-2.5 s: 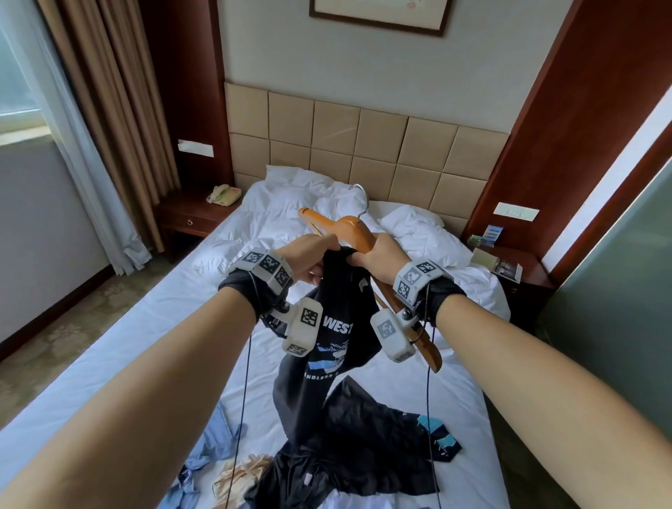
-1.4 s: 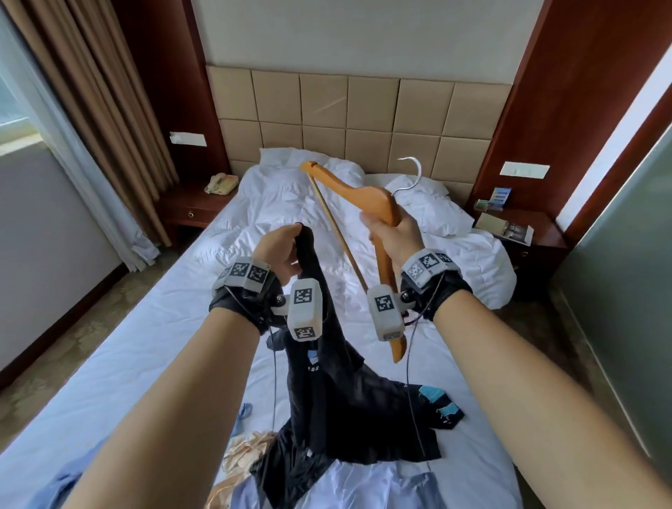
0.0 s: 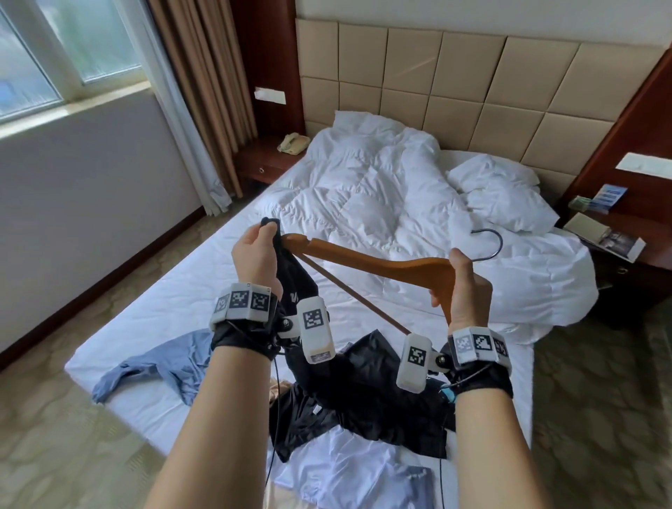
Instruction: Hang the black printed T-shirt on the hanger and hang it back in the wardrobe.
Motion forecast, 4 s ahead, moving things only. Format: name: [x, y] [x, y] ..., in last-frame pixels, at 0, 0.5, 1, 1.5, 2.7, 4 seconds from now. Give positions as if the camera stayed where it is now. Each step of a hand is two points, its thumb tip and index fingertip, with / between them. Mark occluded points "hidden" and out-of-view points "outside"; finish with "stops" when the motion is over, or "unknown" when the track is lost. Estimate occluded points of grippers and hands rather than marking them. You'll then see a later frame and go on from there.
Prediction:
black printed T-shirt: [310, 341] [319, 339] [335, 337] [343, 338] [287, 271] [311, 243]
wooden hanger: [425, 275] [425, 264] [394, 261] [378, 263] [331, 187] [327, 141]
left hand: [273, 226]/[279, 224] [308, 234]/[316, 238] [358, 247]/[355, 266] [361, 237]/[358, 254] [354, 170]/[325, 179] [340, 117]/[309, 122]
right hand: [453, 249]/[430, 280] [455, 236]/[432, 273] [397, 273]/[404, 260] [371, 271]/[380, 241] [330, 183]/[326, 180] [450, 226]/[451, 223]

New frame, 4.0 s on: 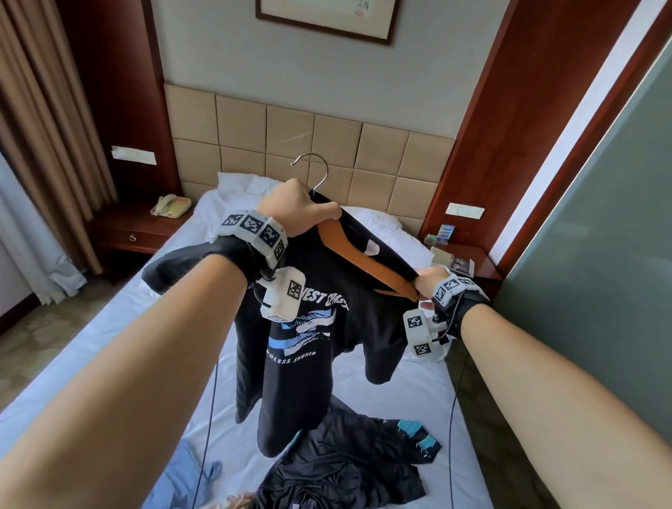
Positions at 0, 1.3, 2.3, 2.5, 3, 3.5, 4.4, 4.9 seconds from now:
black printed T-shirt: [304, 325] [335, 344] [352, 342] [352, 345] [351, 357] [343, 355] [348, 373] [344, 372]
wooden hanger: [331, 231] [346, 241] [385, 232] [395, 244] [403, 265] [405, 266] [367, 273] [325, 268]
left hand: [341, 210]/[313, 215] [353, 220]/[332, 232] [329, 235]/[312, 264] [310, 246]/[308, 268] [281, 276]/[282, 275] [267, 276]/[267, 289] [329, 264]/[332, 265] [330, 249]/[306, 279]
right hand: [414, 284]/[414, 281] [348, 261]/[349, 244] [391, 243]/[408, 245] [400, 256]/[418, 256] [407, 278]/[423, 282] [411, 278]/[427, 282] [372, 291]/[389, 289] [374, 290]/[369, 293]

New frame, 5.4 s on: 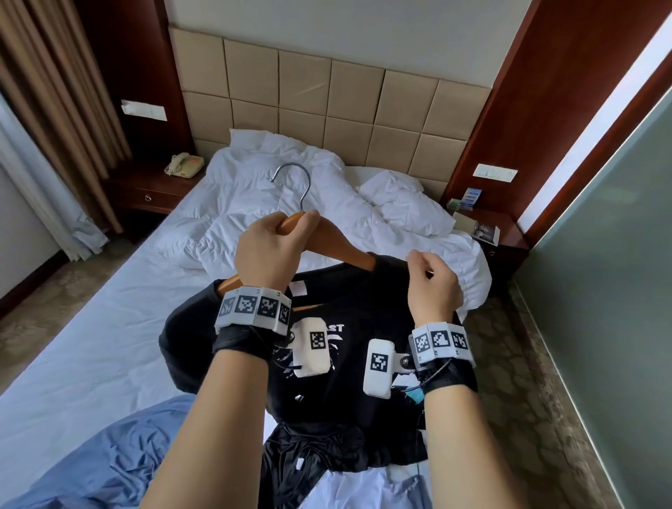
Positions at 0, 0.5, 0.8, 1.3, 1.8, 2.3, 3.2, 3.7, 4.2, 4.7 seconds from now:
black printed T-shirt: [338, 346] [337, 346] [342, 344] [339, 339] [339, 317] [333, 327] [361, 337] [413, 337] [406, 362] [383, 439]
wooden hanger: [313, 233] [310, 233] [315, 229] [314, 222] [352, 195] [362, 181] [389, 188] [460, 196] [472, 196] [505, 244]
left hand: [313, 209]/[293, 242] [307, 206]/[288, 241] [314, 202]/[296, 235] [316, 197]/[298, 230] [355, 174]/[331, 203] [364, 155]/[342, 181] [390, 168]/[369, 194] [468, 168]/[434, 196] [485, 165]/[437, 196] [531, 218]/[483, 242]
right hand: [415, 250]/[408, 262] [456, 282]/[446, 286] [442, 267]/[429, 268] [448, 265]/[443, 270] [356, 268]/[349, 255] [348, 267]/[338, 263] [406, 216]/[396, 215] [507, 216]/[486, 239] [548, 216]/[518, 244] [494, 286]/[506, 261]

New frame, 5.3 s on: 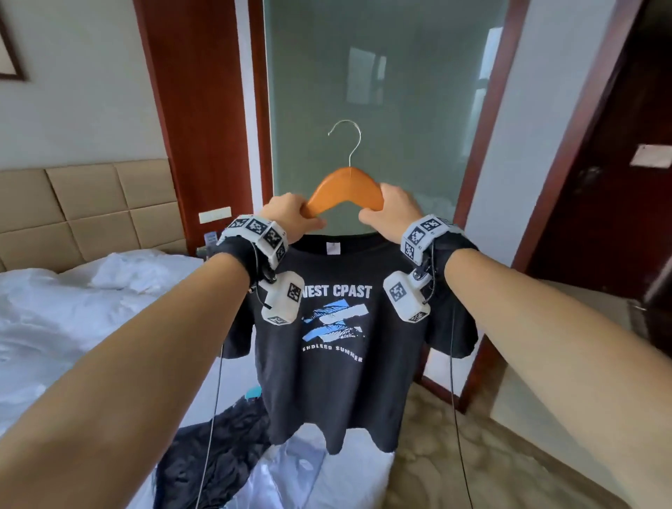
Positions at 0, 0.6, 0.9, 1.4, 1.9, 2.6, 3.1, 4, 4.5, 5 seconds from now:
black printed T-shirt: [336, 336] [584, 368] [641, 355] outside outside outside outside outside outside outside
wooden hanger: [348, 189] [632, 195] outside outside outside outside outside outside outside outside
left hand: [326, 223]/[306, 224] [574, 232]/[568, 230] [651, 225]/[636, 223] outside outside outside outside outside outside outside
right hand: [364, 216]/[373, 212] [662, 229]/[671, 216] outside outside outside outside outside outside outside outside

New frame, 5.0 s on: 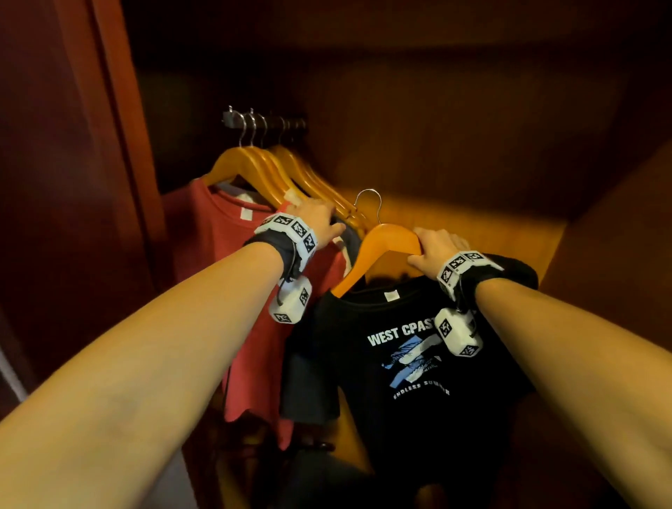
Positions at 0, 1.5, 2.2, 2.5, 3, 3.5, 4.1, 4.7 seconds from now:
black printed T-shirt: [418, 378] [423, 335] [362, 317] [361, 294] [357, 279] [363, 253] [364, 264] [358, 272]
wooden hanger: [386, 241] [343, 197] [293, 166] [292, 132] [289, 117] [269, 108] [266, 130] [287, 143]
bunch of red, cream and gray shirts on hangers: [262, 304] [272, 292] [262, 285] [260, 278] [264, 274] [268, 258] [268, 266] [273, 258]
left hand: [344, 222]/[329, 216] [319, 219]/[304, 225] [312, 196]/[305, 204] [300, 194]/[292, 195] [299, 189]/[291, 190] [263, 126]/[252, 100] [260, 145]/[246, 112] [306, 178]/[306, 158]
right hand: [409, 256]/[413, 249] [402, 224]/[402, 216] [341, 213]/[354, 204] [342, 182]/[356, 172] [329, 171]/[340, 159] [299, 159]/[309, 146] [298, 183]/[304, 175] [314, 194]/[320, 194]

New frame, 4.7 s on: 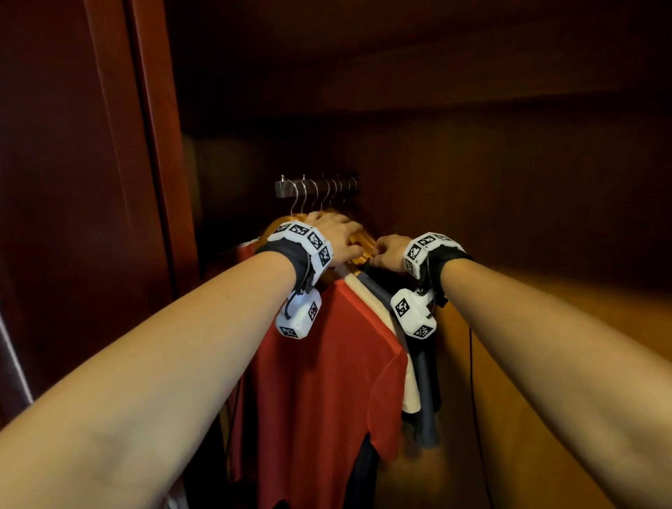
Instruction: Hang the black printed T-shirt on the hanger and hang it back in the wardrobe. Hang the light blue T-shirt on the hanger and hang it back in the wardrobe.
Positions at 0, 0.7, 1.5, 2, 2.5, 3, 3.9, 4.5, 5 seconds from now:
black printed T-shirt: [433, 373] [419, 409] [419, 409] [419, 409] [419, 409] [419, 409] [419, 409] hidden hidden
wooden hanger: [362, 239] [303, 236] [303, 236] [303, 236] [303, 236] [303, 236] hidden hidden hidden
wooden hanger: hidden [364, 233] [350, 218] [364, 209] [449, 226] outside hidden hidden hidden
bunch of red, cream and gray shirts on hangers: [331, 367] [317, 370] [313, 379] [294, 388] [210, 489] [210, 489] [210, 489] hidden hidden
left hand: [362, 248]/[360, 224] [352, 268]/[348, 240] [352, 266]/[350, 246] [357, 254]/[352, 246] [445, 219]/[428, 211] [617, 292]/[635, 283] unknown
right hand: [369, 263]/[376, 262] [357, 264]/[380, 271] [371, 245]/[379, 244] [390, 234]/[407, 223] [495, 259]/[518, 248] outside unknown

